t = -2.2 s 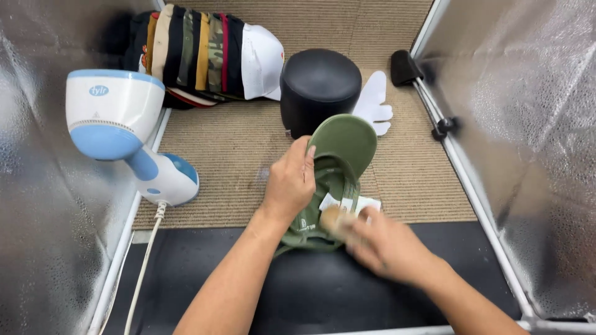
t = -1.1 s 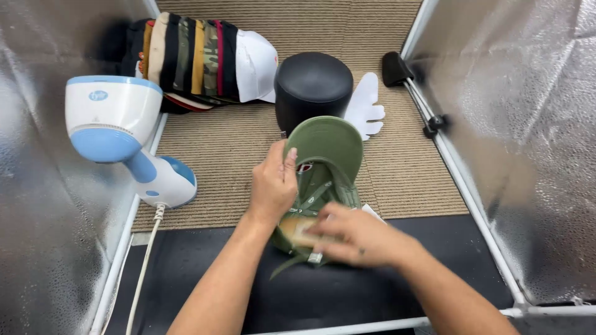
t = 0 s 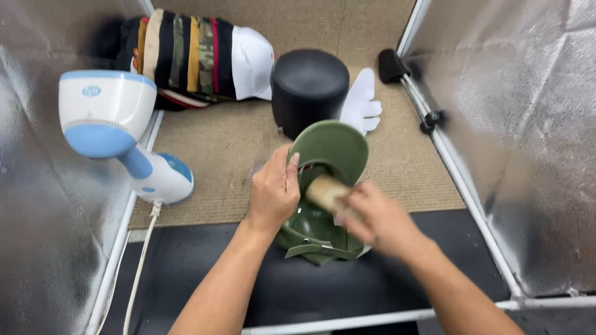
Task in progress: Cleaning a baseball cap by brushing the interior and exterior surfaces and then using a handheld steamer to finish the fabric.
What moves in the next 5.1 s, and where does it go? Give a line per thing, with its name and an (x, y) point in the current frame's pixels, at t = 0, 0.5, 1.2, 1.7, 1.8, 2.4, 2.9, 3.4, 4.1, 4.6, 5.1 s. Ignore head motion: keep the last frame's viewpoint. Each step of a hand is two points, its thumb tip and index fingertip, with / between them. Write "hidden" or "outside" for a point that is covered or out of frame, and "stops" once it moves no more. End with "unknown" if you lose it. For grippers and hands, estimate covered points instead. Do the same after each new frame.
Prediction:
green baseball cap: (326, 186) (330, 182) (318, 173) (308, 143) (297, 146) (291, 198) (315, 215) (315, 215) (317, 221) (310, 225) (312, 218)
wooden bristle brush: (332, 196) (309, 224) (442, 208) (447, 191) (420, 185) stops
white cardboard cap insert: (360, 102) (360, 102) (360, 102) (360, 102) (360, 102) (419, 68) (326, 198) (311, 196) (319, 198) (303, 205) (317, 195)
left hand: (295, 157)/(298, 150) (299, 154)/(303, 146) (281, 147)/(280, 132) (256, 118)/(250, 106) (230, 119)/(225, 108) (275, 249)/(265, 241) (287, 293)/(282, 288) (271, 236)/(268, 235) (289, 186)/(292, 187) (283, 195)/(284, 199) (277, 183)/(282, 184)
right hand: (342, 222)/(343, 207) (313, 244)/(313, 226) (451, 199)/(438, 182) (441, 175)/(445, 167) (399, 166)/(402, 157) (428, 109)/(441, 101) (359, 182)/(351, 174) (342, 176)/(338, 171) (336, 192)/(336, 180) (309, 232)/(314, 224) (293, 249)/(289, 225)

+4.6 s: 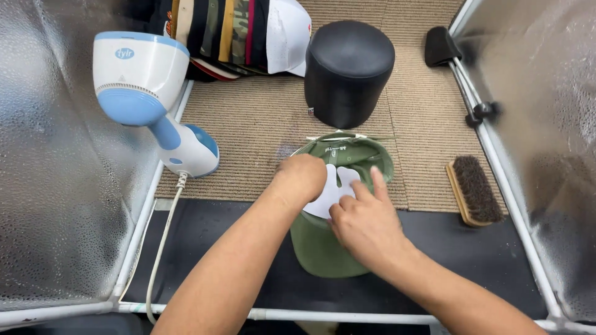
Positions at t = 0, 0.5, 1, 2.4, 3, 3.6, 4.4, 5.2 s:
green baseball cap: (333, 212) (337, 205) (337, 205) (331, 212) (337, 212) (341, 211) (346, 217) (338, 222)
white cardboard cap insert: (331, 192) (346, 183) (351, 166) (349, 174) (348, 174) (353, 180) (353, 180) (344, 194)
left hand: (307, 178)/(308, 181) (304, 166)/(309, 166) (307, 163)/(310, 163) (309, 168)/(308, 167) (312, 174)/(309, 176) (314, 183)/(312, 181) (322, 182)/(329, 159) (329, 197)/(324, 183)
right hand: (333, 220)/(340, 212) (315, 235)/(313, 210) (314, 230)/(315, 211) (343, 226)/(355, 216) (374, 209)/(374, 203) (381, 211)/(384, 203) (376, 212)/(380, 208) (376, 215)/(379, 211)

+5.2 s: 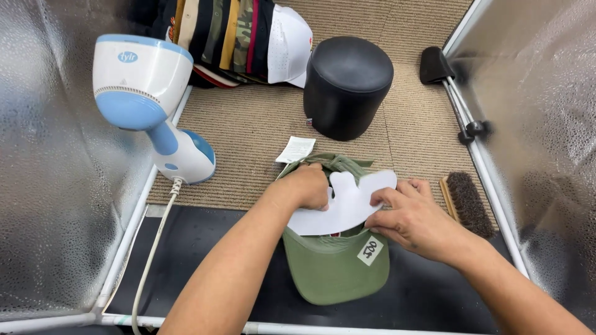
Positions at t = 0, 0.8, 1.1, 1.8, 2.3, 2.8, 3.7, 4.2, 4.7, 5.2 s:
green baseball cap: (333, 234) (321, 237) (317, 238) (326, 238) (329, 247) stops
white cardboard cap insert: (343, 207) (344, 204) (329, 216) (344, 219) (341, 220) (328, 221) (329, 228) (324, 235) (338, 221) (346, 226)
left hand: (325, 208)/(319, 194) (333, 224)/(353, 183) (351, 212)/(354, 192) (337, 208)/(353, 198) (312, 239)/(311, 220) (306, 210)/(306, 208) (269, 226)/(254, 207) (279, 225)/(259, 203) (342, 244)/(336, 226) (339, 237)/(345, 204)
right hand: (372, 229)/(375, 224) (356, 233)/(361, 232) (352, 240)/(356, 239) (363, 233)/(363, 230) (370, 213)/(365, 198) (357, 226)/(353, 204) (284, 217)/(283, 221) (276, 212)/(274, 217) (375, 242)/(361, 231) (376, 239)/(383, 240)

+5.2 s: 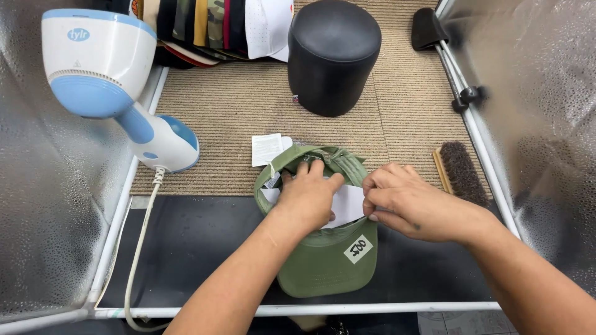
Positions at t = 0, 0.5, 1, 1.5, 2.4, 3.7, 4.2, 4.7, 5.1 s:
green baseball cap: (324, 227) (316, 234) (318, 234) (324, 230) (332, 235) (332, 228) (334, 225) (338, 226) (340, 228)
white cardboard cap insert: (339, 205) (335, 210) (334, 209) (336, 208) (317, 207) (315, 212) (311, 209) (318, 209) (318, 207)
left hand: (333, 217)/(337, 183) (326, 214)/(325, 189) (322, 211)/(319, 192) (321, 199)/(321, 196) (307, 246)/(288, 225) (305, 231)/(306, 222) (308, 228)/(304, 234) (314, 240)/(321, 232) (324, 242)/(326, 245)
right hand: (369, 217)/(376, 217) (369, 192)/(357, 193) (382, 205)/(364, 189) (376, 210)/(377, 204) (352, 227)/(352, 214) (310, 213)/(300, 182) (318, 218)/(305, 199) (321, 199)/(309, 195) (320, 199)/(309, 195)

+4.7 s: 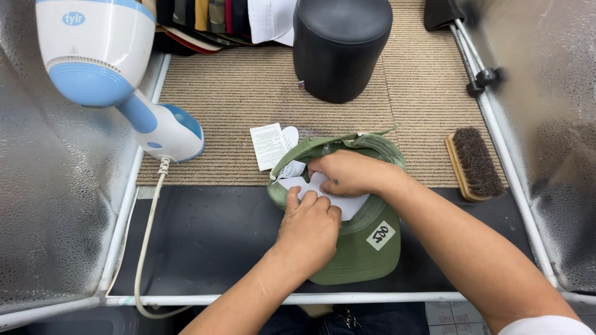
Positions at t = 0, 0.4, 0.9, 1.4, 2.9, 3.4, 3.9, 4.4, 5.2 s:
green baseball cap: (346, 214) (348, 216) (349, 212) (348, 218) (376, 216) (389, 144) (351, 20) (347, 57) (344, 163)
white cardboard cap insert: (326, 196) (326, 194) (340, 193) (339, 194) hidden hidden hidden hidden hidden
left hand: (322, 228)/(329, 220) (332, 230)/(334, 232) (333, 224)/(319, 188) (316, 222)/(303, 194) (338, 252)/(334, 220) (317, 89)/(324, 84) outside outside (264, 71)/(268, 55)
right hand: (328, 186)/(316, 183) (327, 187)/(316, 182) (343, 181)/(341, 163) (370, 211)/(380, 196) (379, 154)/(350, 141) (455, 72)/(431, 70) outside outside (395, 58)/(382, 59)

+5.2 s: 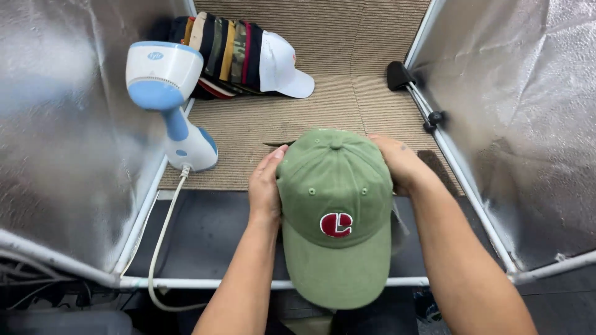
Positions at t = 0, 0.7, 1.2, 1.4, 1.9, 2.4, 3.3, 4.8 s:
green baseball cap: (335, 216) (337, 268) (335, 280) (333, 279) (332, 280) (333, 283) (332, 281) (332, 276)
left hand: (283, 153)/(286, 146) (302, 306)/(288, 282) (298, 316)/(287, 303) (294, 315)/(285, 303) (295, 317)/(285, 307) (296, 317)/(286, 308) (295, 315)/(287, 309) (280, 220)/(284, 232)
right hand: (362, 148)/(355, 149) (358, 181)/(349, 184) (382, 212)/(368, 220) (393, 283)/(374, 243) (416, 238)/(409, 221) (333, 201)/(338, 207) (336, 199)/(330, 200) (384, 233)/(379, 229)

